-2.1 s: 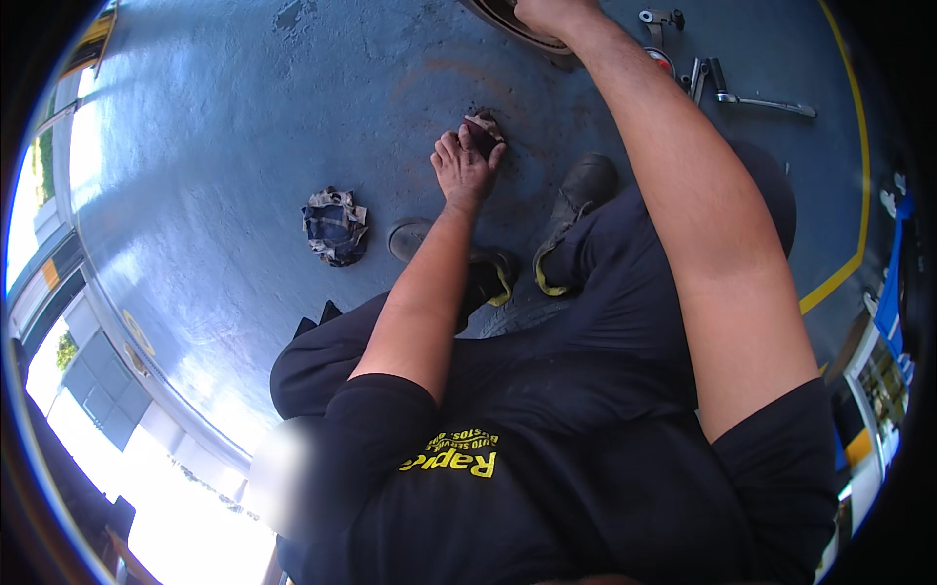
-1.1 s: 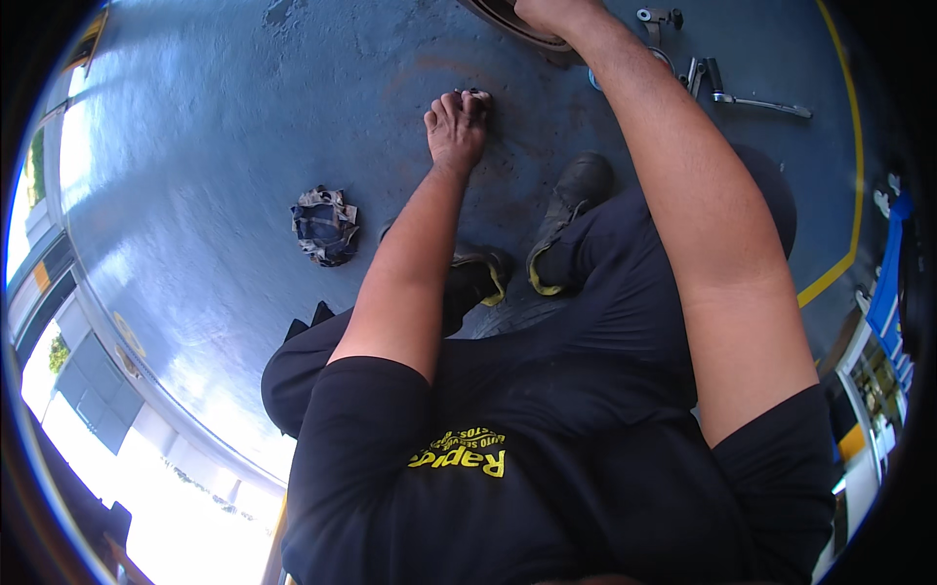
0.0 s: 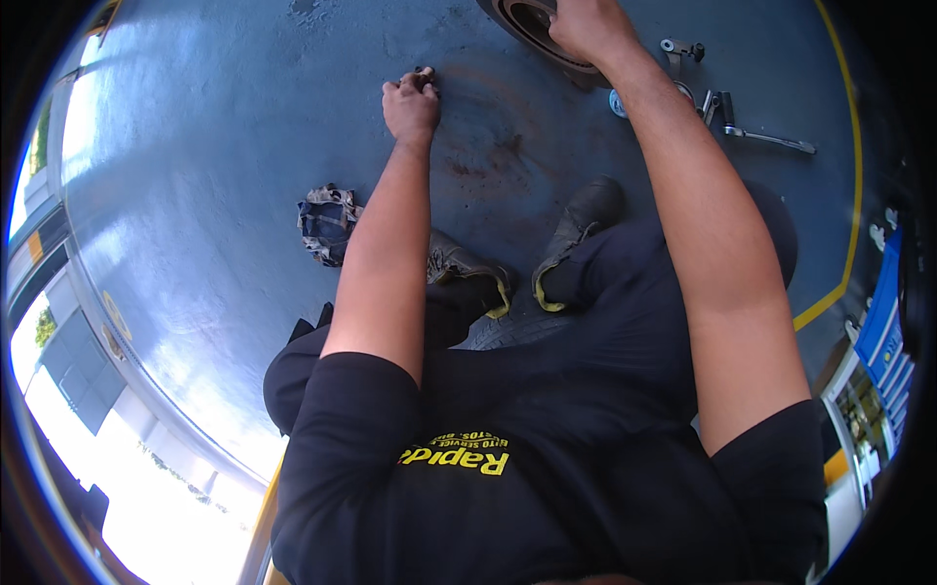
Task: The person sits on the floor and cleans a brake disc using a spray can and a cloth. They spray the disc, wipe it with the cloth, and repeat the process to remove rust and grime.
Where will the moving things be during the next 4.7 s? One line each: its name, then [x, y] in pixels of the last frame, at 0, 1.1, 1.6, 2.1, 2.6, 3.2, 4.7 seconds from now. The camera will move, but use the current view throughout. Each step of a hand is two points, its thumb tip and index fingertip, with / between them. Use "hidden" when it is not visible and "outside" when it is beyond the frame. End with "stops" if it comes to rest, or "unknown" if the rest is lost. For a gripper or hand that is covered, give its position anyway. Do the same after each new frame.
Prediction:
small dirty cloth: [423, 78] [579, 132] [419, 131] [263, 155] hidden hidden hidden
round blue-and-white patchwork rag: [328, 225] [328, 225] [328, 225] [328, 225] [328, 225] [328, 225] [319, 86]
left hand: [433, 84]/[424, 77] [575, 150]/[591, 142] [423, 136]/[409, 133] [258, 159]/[256, 151] [354, 296]/[351, 296] [326, 327]/[320, 338] [310, 105]/[304, 87]
right hand: [562, 9]/outside [571, 9]/outside [549, 15]/outside [549, 21]/outside [556, 21]/outside [554, 29]/outside outside

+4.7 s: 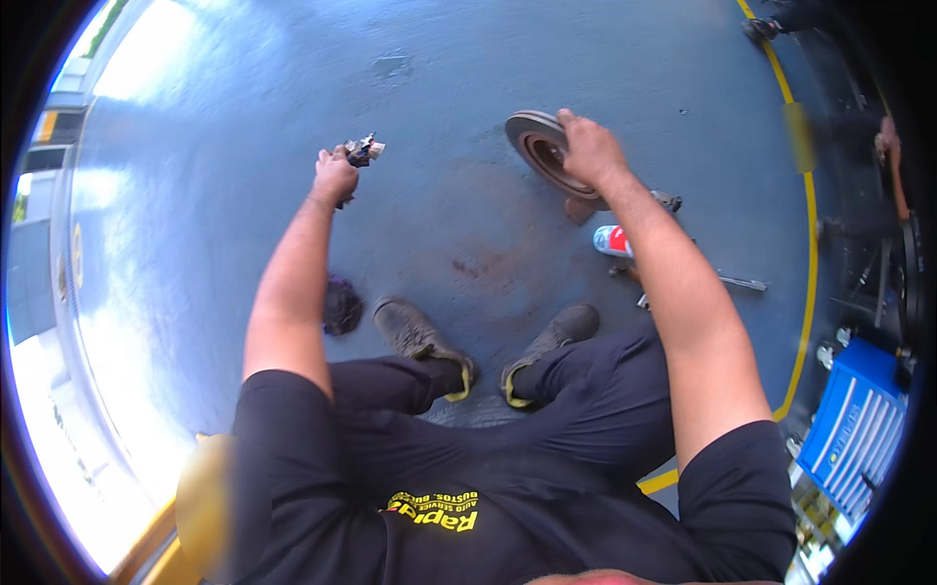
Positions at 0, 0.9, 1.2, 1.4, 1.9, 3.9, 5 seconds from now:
brake disc: [550, 154] [547, 158] [542, 155] [549, 156] [587, 206] hidden [559, 163]
round blue-and-white patchwork rag: [359, 154] [416, 192] [518, 259] [506, 311] [476, 222] [464, 327] [498, 182]
left hand: [344, 167]/[343, 148] [449, 198]/[421, 178] [535, 287]/[533, 254] [508, 348]/[526, 322] [498, 245]/[487, 208] [459, 364]/[477, 336] [506, 204]/[508, 175]
right hand: [576, 145]/[562, 113] [569, 158]/[562, 132] [566, 158]/[561, 128] [574, 161]/[568, 130] [578, 146]/[579, 119] unknown

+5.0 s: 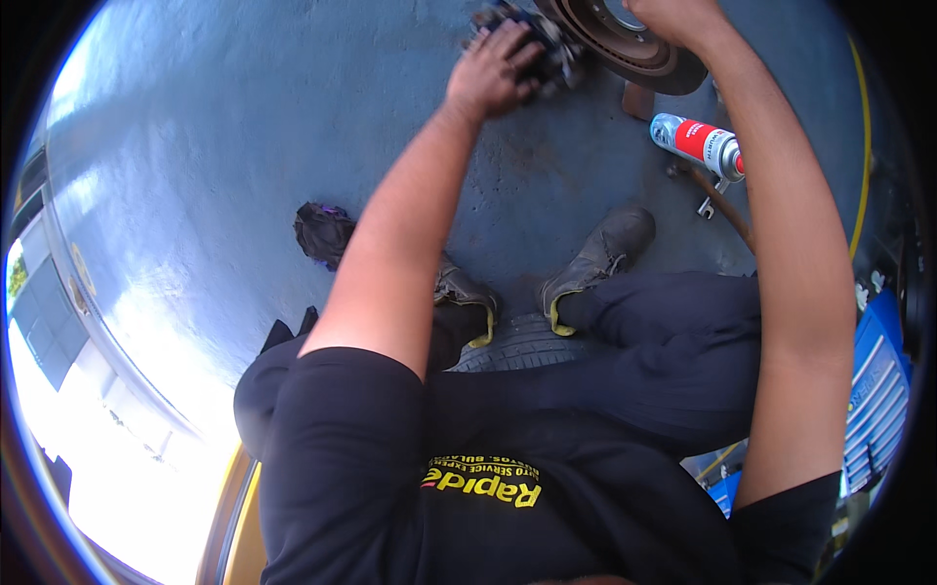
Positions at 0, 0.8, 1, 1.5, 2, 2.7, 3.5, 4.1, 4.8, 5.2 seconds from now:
brake disc: [622, 32] [614, 38] [621, 61] [491, 207] [355, 179] [292, 167] [281, 186] [273, 186] [269, 189] [275, 193]
round blue-and-white patchwork rag: [527, 51] [571, 188] [571, 188] [571, 188] [571, 188] [575, 121] [576, 55] [618, 209] [669, 242] [609, 150]
left hand: [539, 79]/[541, 42] [552, 140]/[558, 122] [419, 43]/outside [454, 215]/[453, 149] [339, 173]/[340, 131] [262, 172]/[256, 136] [259, 201]/[236, 173] [252, 208]/[230, 184] [251, 212]/[233, 191] [259, 215]/[240, 195]
right hand: outside [634, 12]/outside [646, 47]/[633, 3] [524, 192]/[470, 155] [468, 109]/[403, 41] [664, 225]/[663, 197] [538, 64]/[567, 26] [591, 224]/[607, 183] [630, 239]/[666, 216] [582, 169]/[596, 124]

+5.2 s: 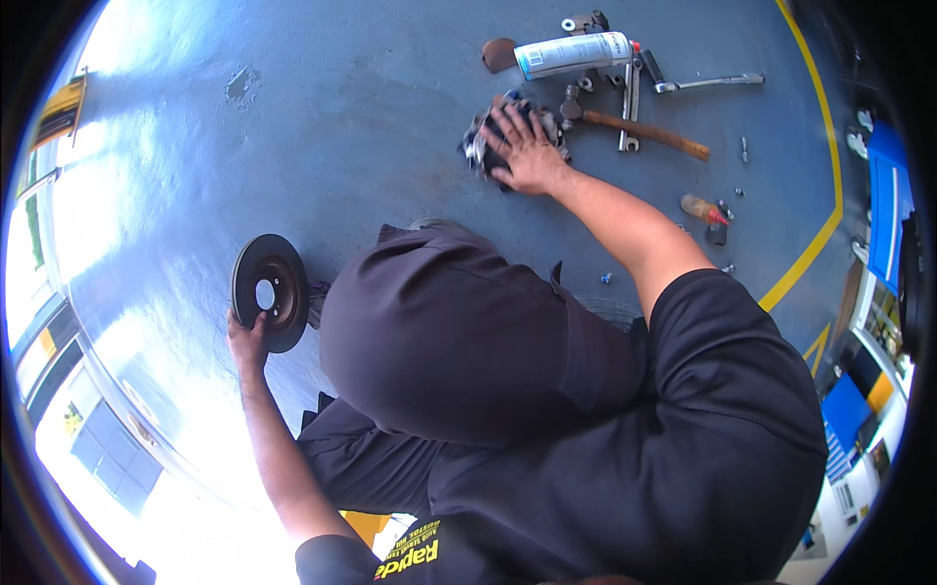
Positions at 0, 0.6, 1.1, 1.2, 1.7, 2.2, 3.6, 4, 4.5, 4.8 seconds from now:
round blue-and-white patchwork rag: [514, 142] [458, 121] [455, 153] [478, 173] hidden hidden hidden hidden hidden [517, 171]
left hand: [263, 313]/[245, 303] [260, 313]/[241, 305] [266, 307]/[244, 301] [263, 306]/[236, 301] [273, 293]/[256, 292] [282, 301]/[261, 292] [272, 297]/[251, 286] [268, 287]/[241, 273] [274, 316]/[254, 290] [272, 330]/[248, 304]
right hand: [496, 171]/[486, 128] [453, 154]/[428, 119] [456, 191]/[427, 153] [476, 213]/[445, 184] [571, 204]/[575, 168] [589, 210]/[595, 181] [332, 167]/[325, 121] [503, 123]/[500, 98] [641, 28]/[638, 48] [596, 13]/[594, 21]

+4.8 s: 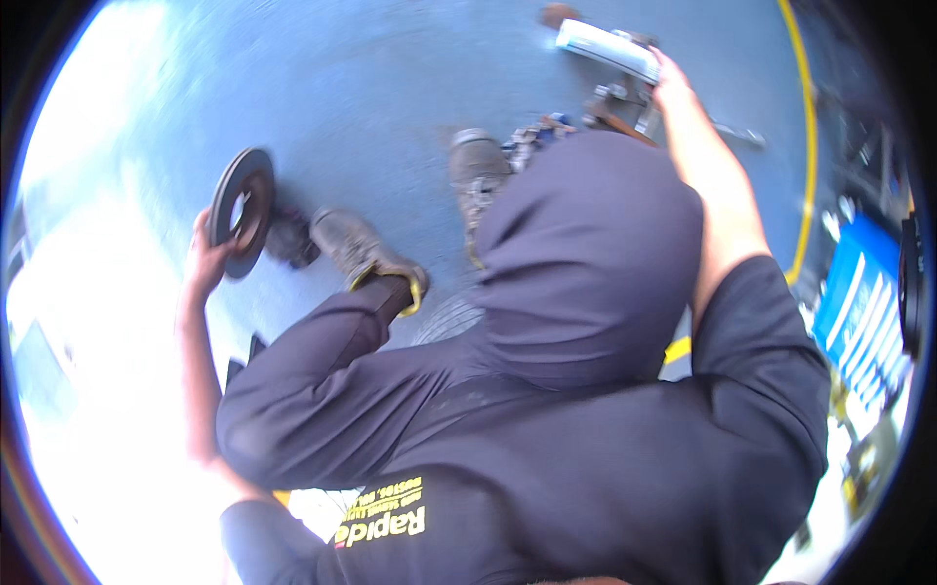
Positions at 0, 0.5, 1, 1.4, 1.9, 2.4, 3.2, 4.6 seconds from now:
round blue-and-white patchwork rag: [539, 139] [539, 139] [539, 139] [539, 139] [539, 139] [539, 139] [551, 136] [504, 106]
left hand: [231, 241]/[212, 207] [226, 213]/[211, 193] [226, 217]/[207, 200] [238, 215]/[204, 196] [239, 220]/[215, 202] [244, 234]/[220, 213] [234, 238]/[222, 212] [232, 249]/[215, 222]
right hand: [653, 40]/[647, 46] [599, 67]/[623, 31] [511, 216]/[430, 71] [457, 292]/[433, 280] [474, 282]/[452, 272] unknown

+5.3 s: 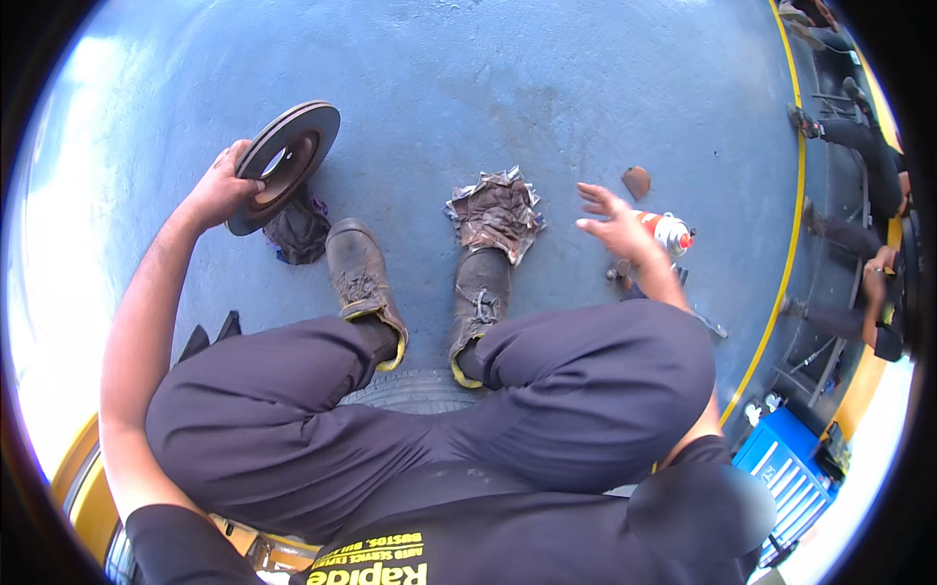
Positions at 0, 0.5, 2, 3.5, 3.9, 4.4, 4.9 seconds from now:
round blue-and-white patchwork rag: [495, 215] [496, 221] [507, 270] stops
left hand: [257, 185]/[257, 148] [262, 177]/[259, 144] [257, 175]/[249, 137] [286, 136]/[288, 135] stops
right hand: [579, 224]/[578, 187] [488, 214]/[509, 175] [639, 279]/[650, 190] [572, 263]/[579, 188] [571, 262]/[577, 187] [575, 259]/[582, 191] [567, 256]/[570, 186]

